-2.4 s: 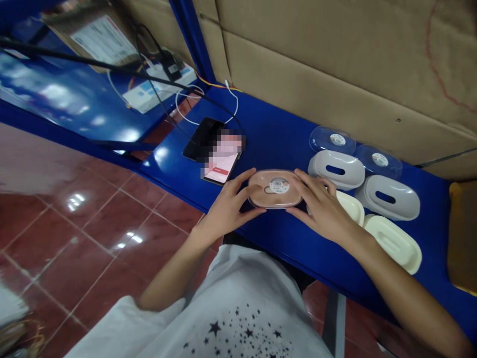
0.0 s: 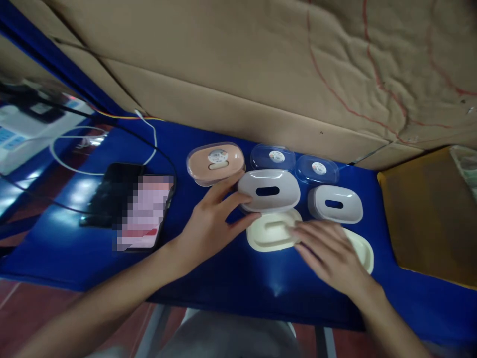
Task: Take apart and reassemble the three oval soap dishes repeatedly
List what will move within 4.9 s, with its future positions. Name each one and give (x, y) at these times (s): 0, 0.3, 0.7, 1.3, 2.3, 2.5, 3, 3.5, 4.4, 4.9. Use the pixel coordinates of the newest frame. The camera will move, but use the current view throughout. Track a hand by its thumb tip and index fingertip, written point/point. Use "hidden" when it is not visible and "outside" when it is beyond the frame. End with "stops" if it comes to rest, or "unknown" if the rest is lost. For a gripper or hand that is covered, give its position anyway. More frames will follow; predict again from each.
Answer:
grey slotted soap tray: (268, 191) (279, 221) (277, 226) (275, 219) (276, 222) stops
clear lid with sticker: (274, 159) (274, 159) (274, 159) (274, 159) (274, 159) (274, 159) (274, 159) (274, 159) (277, 161) (275, 169)
cream oval soap dish base: (274, 231) (278, 243) hidden hidden hidden hidden hidden hidden hidden hidden
left hand: (255, 211)/(251, 202) (266, 241)/(265, 229) (265, 248)/(267, 225) (260, 237)/(266, 216) (255, 238)/(267, 215) (255, 239)/(268, 218) (250, 240)/(268, 219) (256, 239)/(269, 216) (277, 180)/(287, 158) (273, 187)/(283, 162)
right hand: (302, 246)/(291, 227) (309, 240)/(316, 207) (299, 245)/(294, 216) (298, 242)/(283, 231) (294, 245)/(296, 212) (294, 249)/(294, 216) (291, 248)/(285, 219) (293, 246)/(289, 215) (290, 245)/(287, 213) (296, 243)/(295, 213)

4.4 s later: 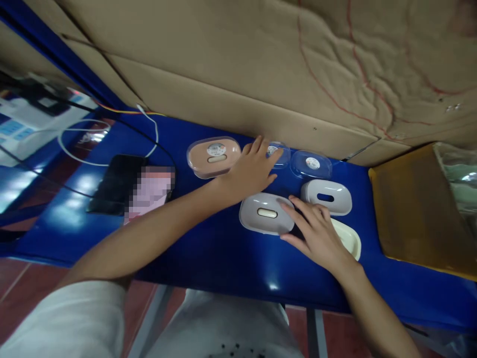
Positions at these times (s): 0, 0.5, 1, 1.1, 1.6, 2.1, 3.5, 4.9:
grey slotted soap tray: (267, 214) (266, 213) (270, 214) (270, 213) (268, 216) (269, 216) (259, 151) (259, 151)
grey slotted soap tray: (326, 197) (326, 197) (326, 197) (326, 197) (326, 197) (326, 197) (326, 197) (280, 207)
clear lid with sticker: (273, 155) (271, 164) (271, 209) (271, 209) (270, 213) (271, 212) (261, 147) (261, 147)
cream oval soap dish base: (346, 239) (346, 239) (346, 239) (346, 239) (346, 239) (346, 239) (300, 240) (265, 222)
left hand: (272, 174)/(281, 152) (269, 180)/(278, 157) (270, 226)/(272, 197) (269, 233)/(272, 203) (254, 232)/(265, 201) (258, 233)/(264, 201) (261, 240)/(279, 223) (255, 222)/(263, 189)
right hand: (282, 234)/(280, 204) (288, 231)/(287, 203) (284, 241)/(296, 201) (282, 240)/(289, 202) (285, 235)/(284, 205) (288, 232)/(284, 201) (325, 234)/(319, 229) (291, 229)/(283, 221)

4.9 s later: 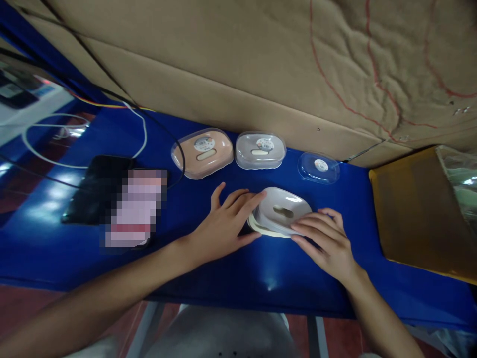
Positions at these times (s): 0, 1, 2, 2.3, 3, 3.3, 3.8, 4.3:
clear lid with sticker: (319, 167) (319, 167) (319, 167) (319, 167) (289, 204) (279, 210) stops
left hand: (257, 228)/(265, 194) (257, 226)/(265, 206) (255, 223)/(264, 204) (253, 224)/(265, 207) (256, 225)/(255, 177) (256, 226)/(260, 181) (258, 227)/(265, 191) (264, 230)/(264, 193)
right hand: (295, 236)/(288, 228) (289, 236)/(283, 231) (299, 220)/(294, 207) (316, 201)/(322, 180) (299, 231)/(302, 199) (290, 237)/(287, 208) stops

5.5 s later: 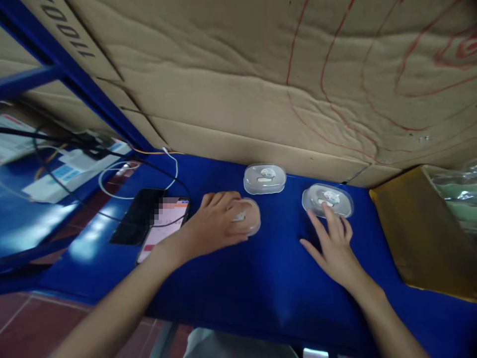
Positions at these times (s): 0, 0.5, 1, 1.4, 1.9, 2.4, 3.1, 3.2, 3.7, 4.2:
peach slotted soap tray: (240, 219) (244, 234) (244, 234) (250, 238) (255, 235) (239, 211) (239, 213) (237, 211) (239, 219) (243, 228)
grey slotted soap tray: (265, 180) (265, 180) (265, 180) (265, 180) (265, 180) (265, 180) (265, 180) (265, 180) (273, 191) (282, 209)
grey slotted soap tray: (328, 203) (315, 200) stops
clear lid with sticker: (238, 214) (226, 190) (221, 193) (231, 188) stops
clear lid with sticker: (266, 176) (266, 176) (266, 176) (266, 176) (266, 176) (266, 176) (266, 176) (266, 176) (274, 188) (278, 192)
cream oval soap dish base: hidden hidden hidden hidden (258, 256) (245, 246) (235, 262) stops
left hand: (244, 230)/(249, 208) (237, 203)/(234, 181) (230, 204)/(230, 183) (244, 263)/(256, 231) (253, 257)/(259, 235) (237, 226)/(238, 204) (240, 227)/(240, 204) (239, 225)/(239, 205) (243, 226)/(248, 202) (253, 237)/(259, 216)
right hand: (305, 237)/(309, 210) (286, 261)/(277, 236) (286, 262)/(276, 237) (286, 262)/(277, 237) (287, 263)/(277, 238) (277, 276)/(262, 261) (278, 224)/(270, 208) (275, 204)/(268, 185) (279, 205)/(274, 184) (281, 201)/(276, 188)

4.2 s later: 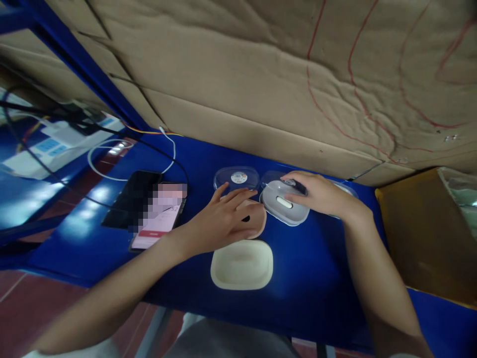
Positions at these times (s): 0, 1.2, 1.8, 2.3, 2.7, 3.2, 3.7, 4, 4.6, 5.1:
peach slotted soap tray: (243, 220) (242, 216) (242, 215) (236, 213) (236, 211) (227, 203) stops
grey slotted soap tray: (285, 203) (285, 214) (285, 210) (295, 205) (280, 186) (282, 207) stops
grey slotted soap tray: (344, 193) (344, 193) (344, 193) (344, 193) (344, 193) (344, 193) (333, 210) (338, 224) (338, 224) (344, 239)
clear lid with sticker: (282, 185) (279, 174) stops
clear lid with sticker: (344, 190) (344, 190) (344, 190) (344, 190) (344, 190) (344, 190) (332, 203) (330, 184) (323, 186) (322, 187)
left hand: (253, 230)/(261, 208) (246, 217)/(255, 198) (250, 222)/(259, 217) (255, 250)/(268, 223) (250, 262)/(270, 225) (246, 246)/(263, 214) (250, 238)/(265, 216) (250, 235)/(265, 216) (249, 232)/(264, 213) (251, 234)/(266, 216)
right hand: (284, 195)/(280, 181) (292, 229)/(285, 232) (292, 230)/(281, 213) (299, 224)/(288, 205) (288, 202)/(276, 183) (288, 224)/(274, 192) (331, 217)/(319, 189) (321, 197)/(318, 168) (333, 194)/(327, 182) (347, 259)/(339, 239)

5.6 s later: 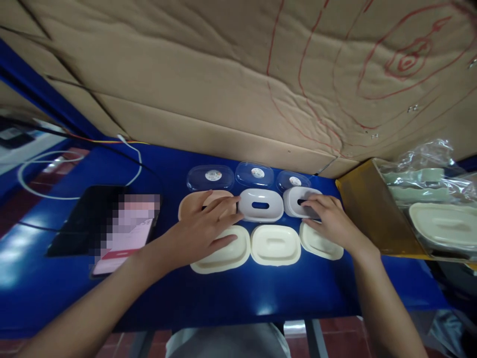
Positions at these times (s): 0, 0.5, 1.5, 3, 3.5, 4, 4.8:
peach slotted soap tray: (206, 207) (206, 207) (210, 208) (221, 255) (217, 249) (224, 244) (224, 244)
left hand: (233, 233)/(245, 215) (229, 228)/(240, 213) (215, 223)/(225, 195) (201, 285)/(209, 261) (187, 274)/(198, 260) (205, 271)/(212, 258) (216, 225)/(220, 208)
right hand: (306, 216)/(301, 206) (306, 227)/(301, 215) (260, 242)/(255, 224) (272, 256)/(263, 241) (274, 250)/(266, 235) (274, 254)/(263, 243) (269, 262)/(255, 246)

